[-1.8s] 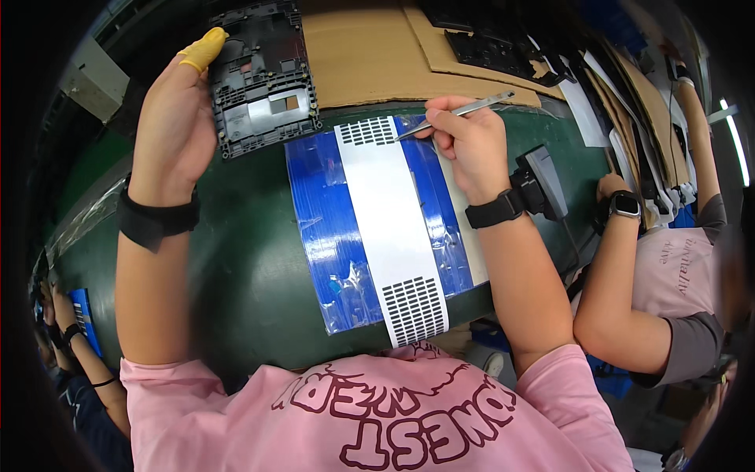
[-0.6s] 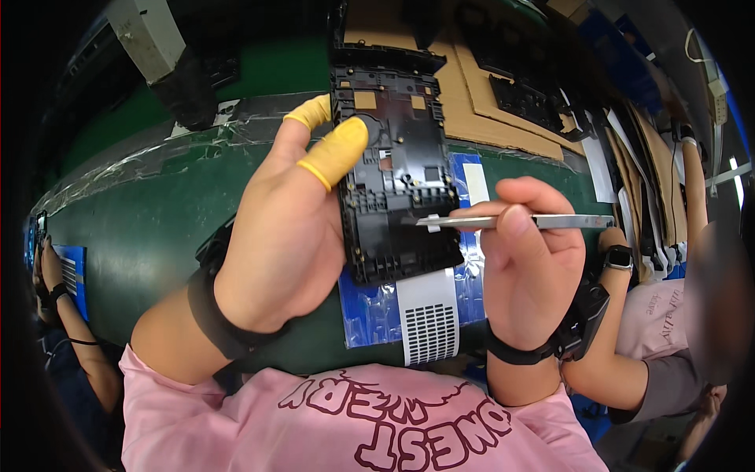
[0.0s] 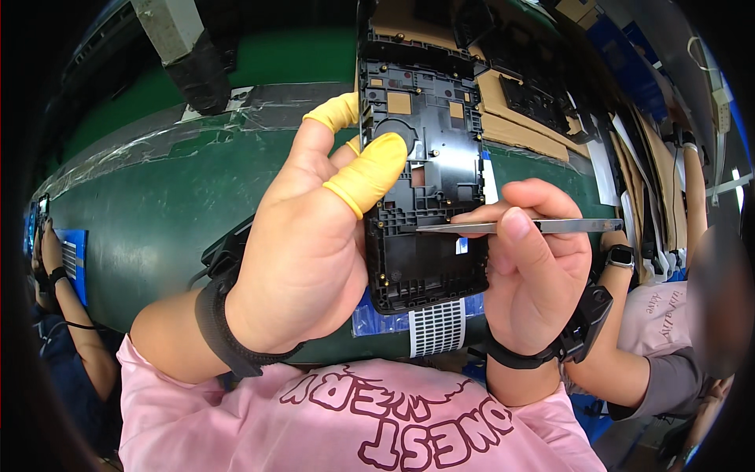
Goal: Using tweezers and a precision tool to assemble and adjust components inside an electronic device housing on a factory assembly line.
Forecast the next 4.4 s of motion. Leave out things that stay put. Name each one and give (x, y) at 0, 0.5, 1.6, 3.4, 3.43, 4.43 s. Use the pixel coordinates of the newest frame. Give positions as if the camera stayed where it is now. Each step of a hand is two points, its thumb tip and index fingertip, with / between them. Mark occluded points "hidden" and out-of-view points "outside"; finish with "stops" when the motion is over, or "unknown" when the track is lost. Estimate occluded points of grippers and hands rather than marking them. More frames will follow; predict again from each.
metal tweezers: (519, 227) (516, 221) (498, 169) (509, 149) (508, 149) (501, 150)
black plastic device housing: (422, 159) (417, 155) (361, 91) (411, 121) (411, 121) (408, 116)
left hand: (390, 128)/(395, 97) (387, 129)/(390, 99) (354, 90)/(346, 48) (356, 78)/(387, 67) (358, 79)/(388, 68) (386, 127)/(379, 71)
right hand: (519, 215)/(514, 177) (510, 216)/(506, 181) (479, 162)/(476, 153) (500, 141)/(492, 115) (498, 142)/(491, 115) (483, 140)/(478, 114)

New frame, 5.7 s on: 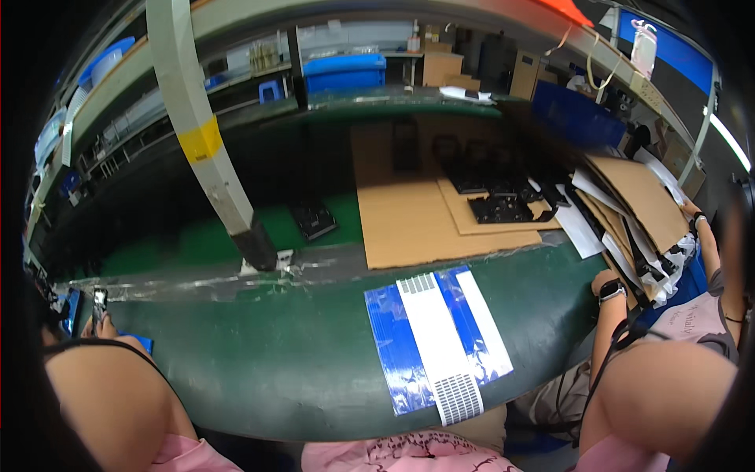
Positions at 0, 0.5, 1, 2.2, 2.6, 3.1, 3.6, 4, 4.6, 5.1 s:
metal tweezers: hidden hidden (706, 243) (487, 258) (477, 268) (475, 268) (489, 261) (488, 274) stops
black plastic device housing: (510, 209) (510, 209) (510, 209) (388, 192) (372, 204) (370, 215) (387, 227) (429, 254) stops

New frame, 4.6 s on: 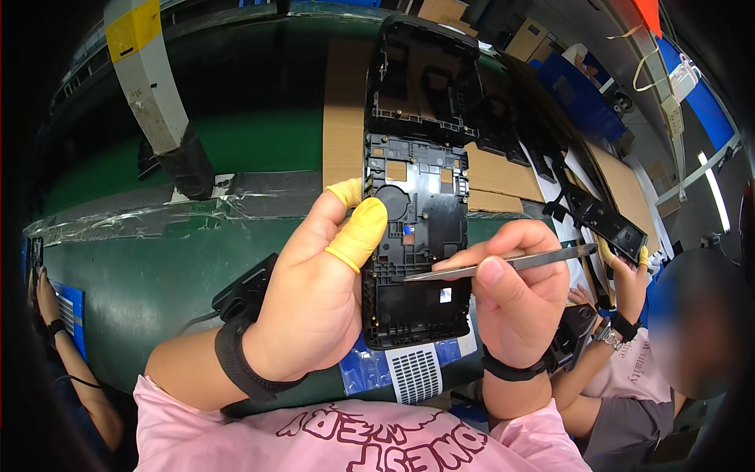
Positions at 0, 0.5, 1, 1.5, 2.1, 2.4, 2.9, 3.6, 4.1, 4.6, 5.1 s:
metal tweezers: (501, 265) (499, 262) (504, 263) (505, 265) (444, 222) (447, 222) (447, 222) (492, 214) (486, 214) (487, 209) (556, 254)
black plastic device housing: (416, 206) (416, 205) (414, 204) (414, 204) (328, 107) (331, 109) (345, 131) (406, 183) (401, 184) (399, 176) (328, 142)
left hand: (370, 199)/(399, 180) (369, 202)/(396, 183) (404, 251)/(395, 182) (406, 273)/(394, 183) (281, 86)/(307, 73) (286, 84)/(310, 75) (311, 111)/(329, 103) (347, 159)/(389, 149) (346, 161)/(389, 147) (377, 209)/(378, 147) (298, 96)/(278, 72)
right hand: (485, 270)/(495, 244) (482, 266)/(492, 240) (481, 265)/(491, 241) (481, 267)/(492, 242) (426, 221)/(430, 217) (427, 222)/(433, 216) (430, 221)/(433, 213) (490, 211)/(492, 179) (480, 210)/(483, 181) (474, 202)/(476, 176) (553, 246)/(548, 234)

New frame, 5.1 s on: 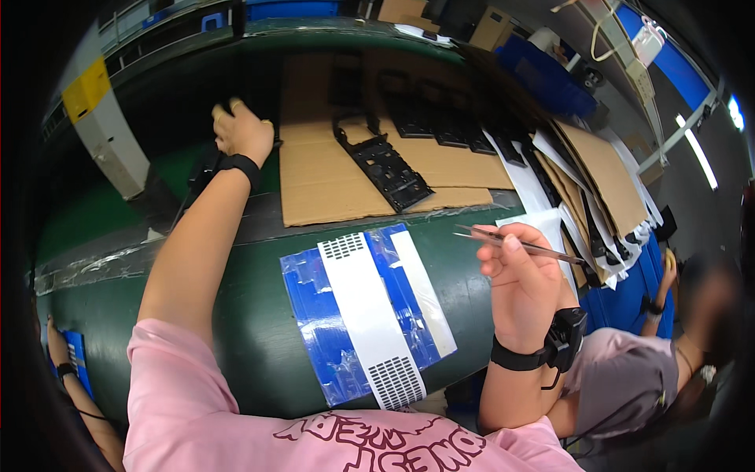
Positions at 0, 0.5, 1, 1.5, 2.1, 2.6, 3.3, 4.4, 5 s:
metal tweezers: (519, 245) (428, 227) (404, 227) (424, 238) (392, 248) (394, 244) (394, 226) (388, 226) (386, 223)
black plastic device housing: (269, 168) (229, 153) (229, 153) (229, 153) (229, 153) (229, 153) hidden hidden hidden
black plastic device housing: (383, 164) (359, 158) (278, 181) (291, 198) (281, 215) (277, 213) (213, 160) (290, 225) (283, 223)
left hand: (254, 119)/(232, 98) (353, 139)/(341, 128) (267, 166)/(272, 158) (276, 182)/(292, 161) (266, 195)/(291, 170) (264, 192)/(289, 167) (193, 133)/(216, 103) (257, 196)/(294, 176) (254, 195)/(293, 172)
right hand: (515, 237)/(508, 225) (407, 228)/(406, 226) (382, 232)/(385, 226) (413, 233)/(418, 215) (376, 248)/(381, 223) (375, 244)/(380, 220) (373, 226)/(376, 221) (368, 223)/(370, 202) (365, 221)/(366, 200)

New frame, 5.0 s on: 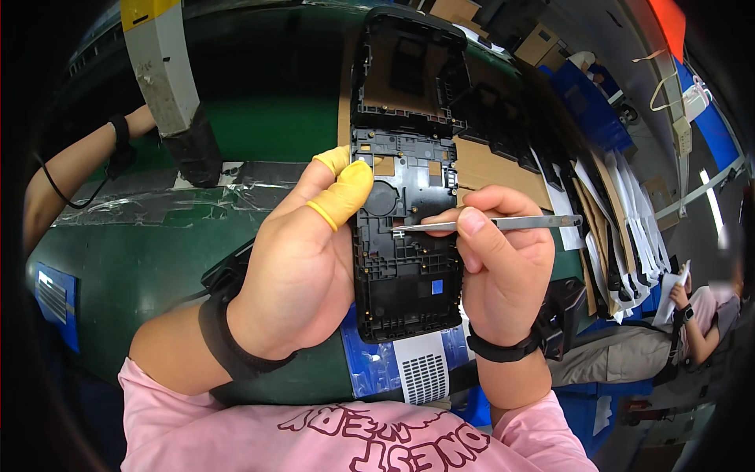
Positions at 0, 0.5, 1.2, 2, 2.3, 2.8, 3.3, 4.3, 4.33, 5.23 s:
metal tweezers: (490, 224) (557, 231) (551, 280) (469, 223) (467, 223) (505, 251) (505, 248) (465, 220) (464, 221) (511, 225)
black plastic device housing: (407, 203) (381, 111) hidden hidden hidden hidden hidden hidden hidden hidden
black plastic device housing: (408, 67) (408, 67) (415, 91) (373, 122) (385, 146) (456, 206) (459, 204) (351, 109) (350, 109) (432, 174)
left hand: (355, 162)/(393, 148) (371, 114)/(371, 86) (419, 88)/(403, 78) (326, 100)/(329, 92) (345, 121)/(349, 113) (404, 175)/(410, 153) (404, 174)/(412, 149) (304, 69)/(323, 64) (304, 70)/(323, 65) (382, 131)/(401, 113)
right hand: (471, 219)/(469, 197) (555, 224)/(552, 208) (543, 274)/(544, 266) (447, 222)/(451, 216) (446, 222)/(449, 215) (492, 248)/(490, 229) (490, 248)/(487, 227) (445, 218)/(447, 212) (445, 218)/(446, 213) (504, 214)/(500, 197)

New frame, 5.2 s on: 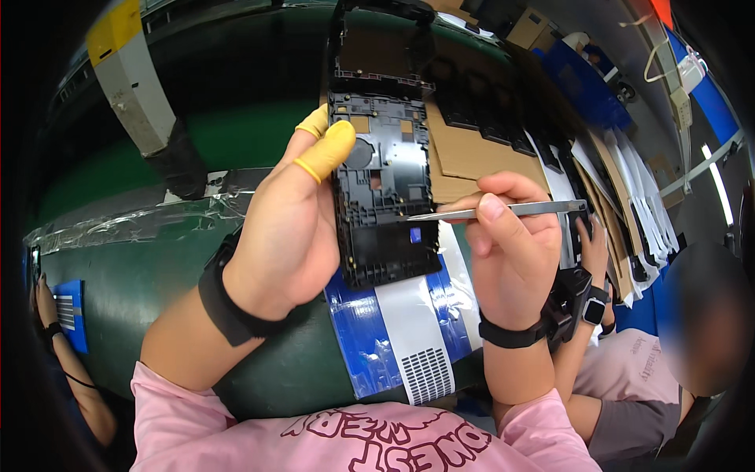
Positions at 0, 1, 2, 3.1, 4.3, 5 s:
metal tweezers: (495, 211) (499, 214) (586, 231) (478, 232) (460, 250) (471, 263)
black plastic device housing: (383, 163) (410, 190) (345, 85) hidden hidden hidden
black plastic device housing: (453, 93) (453, 93) (453, 93) (374, 90) (369, 205) (373, 207)
left hand: (343, 125)/(366, 105) (358, 148)/(389, 119) (328, 92)/(315, 65) (367, 67)/(375, 70) (322, 171)/(350, 148) (316, 170)/(351, 143)
right hand: (485, 200)/(481, 181) (487, 203)/(480, 179) (594, 225)/(584, 203) (451, 230)/(449, 226) (437, 249)/(436, 222) (455, 261)/(459, 230)

